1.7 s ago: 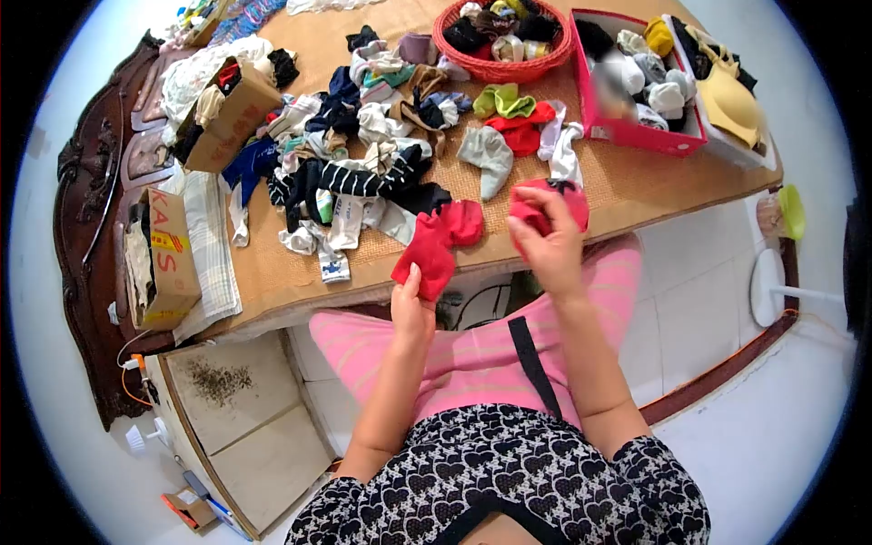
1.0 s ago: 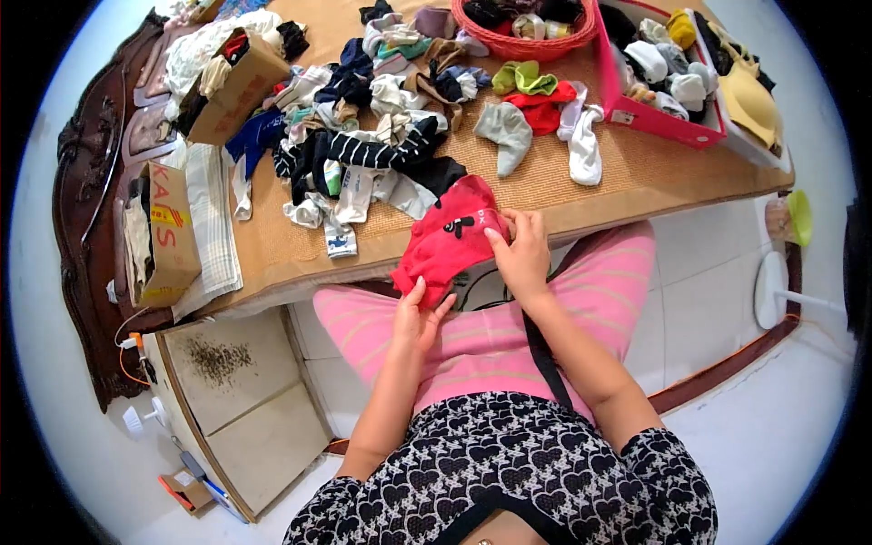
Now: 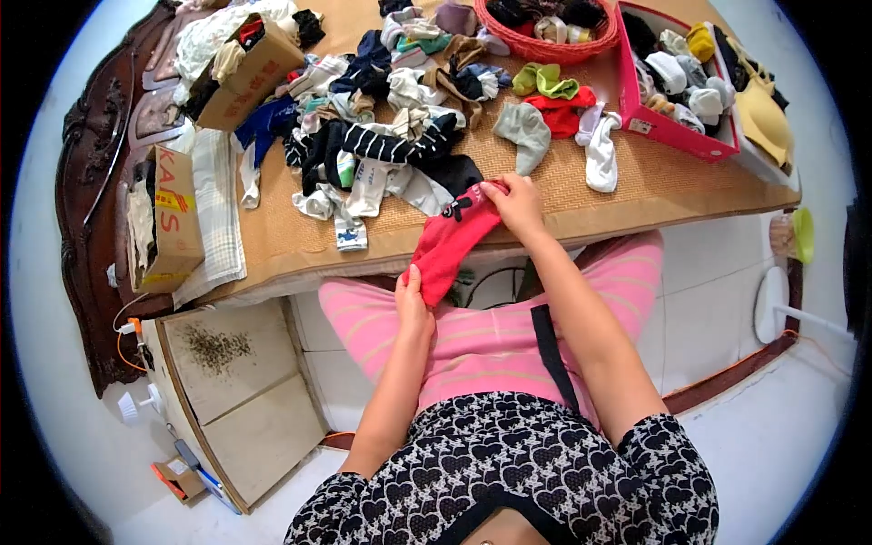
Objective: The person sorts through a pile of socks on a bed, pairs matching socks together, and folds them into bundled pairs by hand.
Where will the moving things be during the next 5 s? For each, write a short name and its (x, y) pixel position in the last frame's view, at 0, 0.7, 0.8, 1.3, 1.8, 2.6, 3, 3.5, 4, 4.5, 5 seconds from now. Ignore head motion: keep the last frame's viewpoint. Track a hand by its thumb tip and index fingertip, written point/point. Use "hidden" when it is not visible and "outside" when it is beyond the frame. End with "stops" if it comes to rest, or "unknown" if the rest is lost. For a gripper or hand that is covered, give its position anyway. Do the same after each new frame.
red sock with black motif: (447, 243) (517, 221) (530, 203) (500, 213) (512, 229) (513, 228) (519, 241) (520, 248) stops
red sock with black motif: (454, 236) (524, 215) (536, 198) (504, 213) (516, 229) (517, 228) (523, 242) (524, 248) (522, 246) (523, 246) (528, 250)
left hand: (409, 264)/(416, 258) (436, 263)/(445, 266) (446, 264)/(457, 266) (468, 240)/(500, 247) (507, 257)/(515, 256) (499, 254)/(514, 256) (511, 262)/(516, 253) (522, 278)/(523, 264) (517, 274)/(519, 259) (509, 272)/(511, 255) (516, 254)/(526, 259)
right hand: (482, 189)/(494, 181) (570, 163)/(558, 169) (551, 153)/(547, 160) (499, 303)/(495, 296) (520, 293)/(515, 284) (530, 283)/(527, 274) (525, 273)/(537, 263) (536, 241)/(548, 231) (534, 256)/(548, 253) (541, 241)/(559, 223) (531, 291)/(521, 283)

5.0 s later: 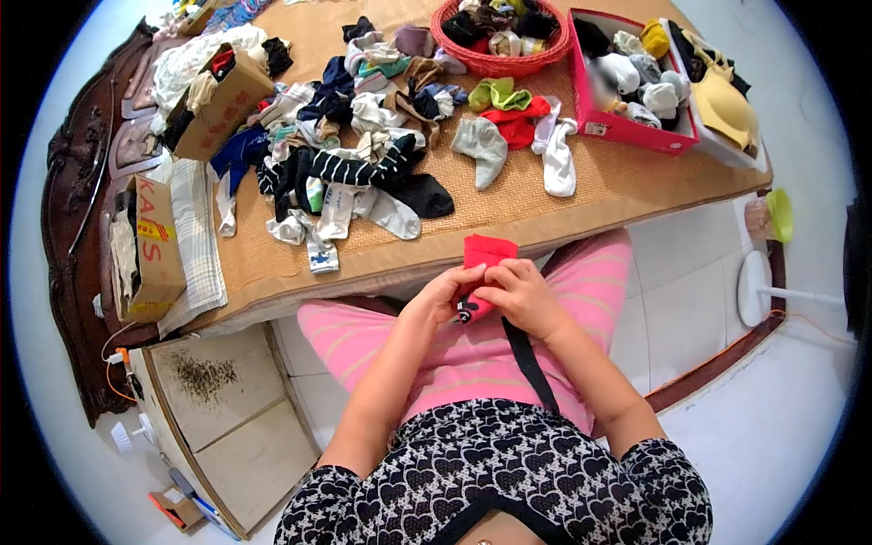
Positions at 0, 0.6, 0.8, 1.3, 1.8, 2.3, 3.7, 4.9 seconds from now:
red sock with black motif: (485, 262) (489, 274) (483, 268) (476, 266) (477, 271) (482, 270) (503, 257) (580, 44)
red sock with black motif: (489, 259) (491, 272) (488, 267) (479, 264) (480, 269) (483, 270) (503, 257) (580, 44)
left hand: (478, 263)/(489, 268) (488, 286)/(491, 264) (490, 289)/(485, 253) (477, 283)/(469, 246) (473, 286)/(464, 256) (421, 255)/(452, 250) (482, 266)/(468, 244) (410, 258)/(415, 248)
right hand: (494, 298)/(483, 290) (488, 288)/(495, 276) (499, 278)/(512, 250) (494, 280)/(490, 273) (483, 289)/(482, 279) (481, 283)/(480, 258) (503, 260)/(503, 241) (575, 58)/(571, 54)

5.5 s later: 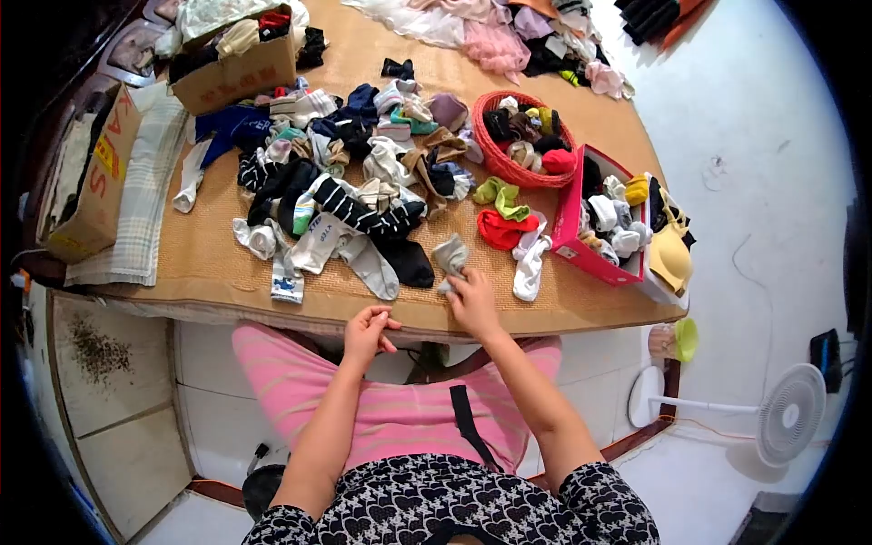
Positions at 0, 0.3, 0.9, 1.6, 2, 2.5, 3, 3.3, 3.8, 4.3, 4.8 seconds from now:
pale grey-green sock: (451, 259) (494, 260) (441, 288) (472, 288) (458, 250) stops
grey sock with white bunny: (369, 266) (369, 266) (369, 266) (381, 290) (385, 292) (385, 299) (362, 281) stops
plain white sock: (529, 270) (529, 270) (529, 270) (529, 270) (529, 270) (529, 270) (508, 270) (518, 271) (488, 283) (474, 301) (430, 262)
white sock with blue XTEP lettering: (317, 243) (317, 243) (317, 243) (317, 243) (317, 243) (317, 243) (317, 243) (317, 243) (317, 243) (323, 243) (352, 292)
left hand: (382, 313)/(389, 309) (382, 313)/(389, 308) (391, 316)/(387, 299) (347, 286)/(367, 274) (352, 293)/(361, 284) (413, 331)/(419, 317) (361, 298)/(329, 267) (340, 295)/(319, 276) (383, 315)/(380, 293) (321, 264)/(314, 256) (370, 340)/(362, 330)
right hand: (452, 293)/(452, 280) (511, 275)/(515, 261) (446, 312)/(456, 286) (487, 291)/(484, 287) (474, 311)/(478, 303) (402, 322)/(409, 297) (520, 295)/(528, 280) (546, 303)/(545, 298) (491, 304)/(497, 299) (483, 313)/(486, 311) (419, 295)/(417, 275)

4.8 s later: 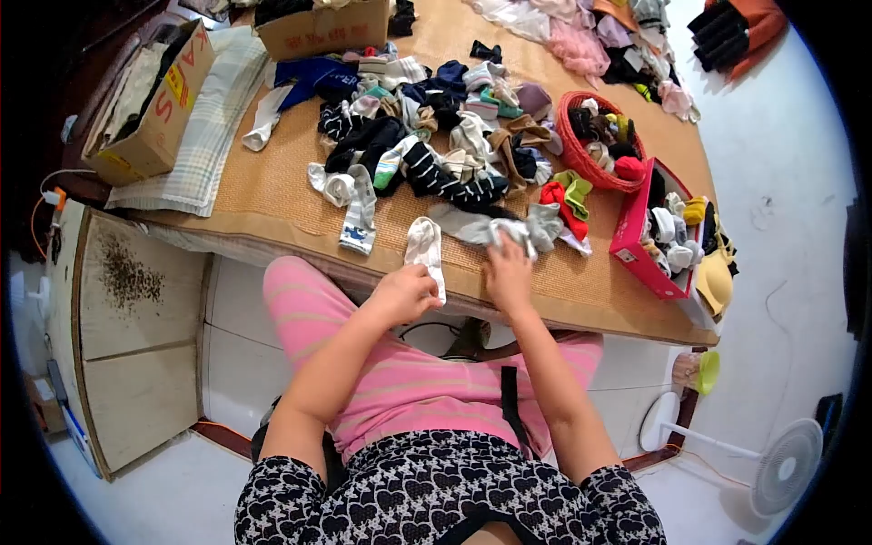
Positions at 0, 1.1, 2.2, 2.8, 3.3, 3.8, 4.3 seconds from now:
plain white sock: (510, 236) (466, 220) stops
white sock with blue XTEP lettering: (425, 253) (441, 263) (420, 250) (393, 217) (384, 205) stops
white sock with olive cuff: (470, 138) (470, 138) (470, 138) (470, 138) (491, 127) (522, 165) (439, 224)
left hand: (437, 302)/(431, 291) (426, 253)/(434, 237) (376, 200)/(390, 211) (373, 191)/(376, 194) (386, 194)/(387, 193) (424, 218)/(427, 213) (414, 212)/(422, 208)
right hand: (489, 267)/(491, 248) (457, 288)/(455, 280) (462, 270)/(460, 270) (505, 181)/(508, 178) (511, 114)/(502, 112) (535, 177)/(536, 156) (489, 265)/(485, 253)

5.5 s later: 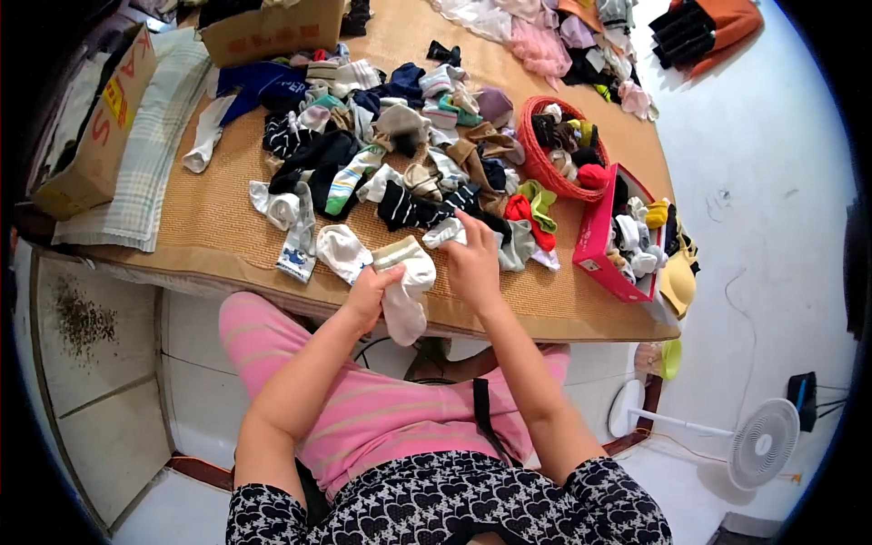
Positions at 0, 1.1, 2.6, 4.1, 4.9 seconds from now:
plain white sock: (444, 233) (522, 311) (556, 268) stops
white sock with olive cuff: (405, 289) (487, 299) (374, 269) (374, 260) (375, 273)
grey sock with white bunny: (401, 125) (401, 125) (401, 125) (442, 134) (462, 130)
left hand: (404, 268)/(411, 260) (498, 317)/(498, 306) (365, 251)/(357, 246) stops
right hand: (456, 249)/(452, 242) (522, 322)/(526, 320) (462, 180)/(471, 180) (469, 138)/(465, 139) (444, 163)/(446, 145)

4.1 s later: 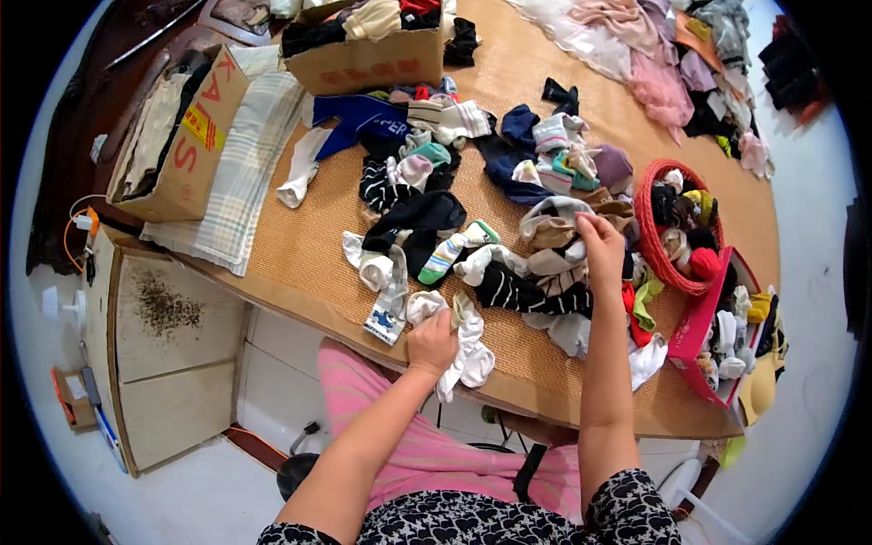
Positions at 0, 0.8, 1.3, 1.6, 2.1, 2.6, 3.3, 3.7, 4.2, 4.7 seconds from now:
grey sock with white bunny: (567, 331) (567, 331) (567, 331) (567, 331) (567, 331) (567, 331) (586, 360) (538, 348) (527, 348) (550, 357)
white sock with olive cuff: (463, 331) (461, 341) (460, 343) (458, 343) (450, 337) (495, 266) (508, 272) stops
grey sock with white bunny: (552, 213) (571, 221) (602, 272) (591, 315) (637, 382) (628, 391) (633, 396) (632, 401) (588, 411) (542, 401)
left hand: (454, 325)/(449, 317) (451, 325)/(447, 318) (454, 324)/(449, 319) (455, 324)/(448, 315) (457, 323)/(448, 313) (518, 273)/(507, 258) (592, 352)/(602, 353) (543, 377)/(543, 367) (541, 409)/(546, 406) (539, 413)/(542, 404)
right hand: (580, 221)/(577, 218) (548, 254)/(553, 235) (594, 311)/(610, 303) (585, 361)/(583, 362) (655, 421)/(660, 422) (622, 420)/(628, 415) (626, 428)/(628, 425) (628, 428)/(631, 423) (590, 426)/(589, 421) (569, 430)/(564, 431)

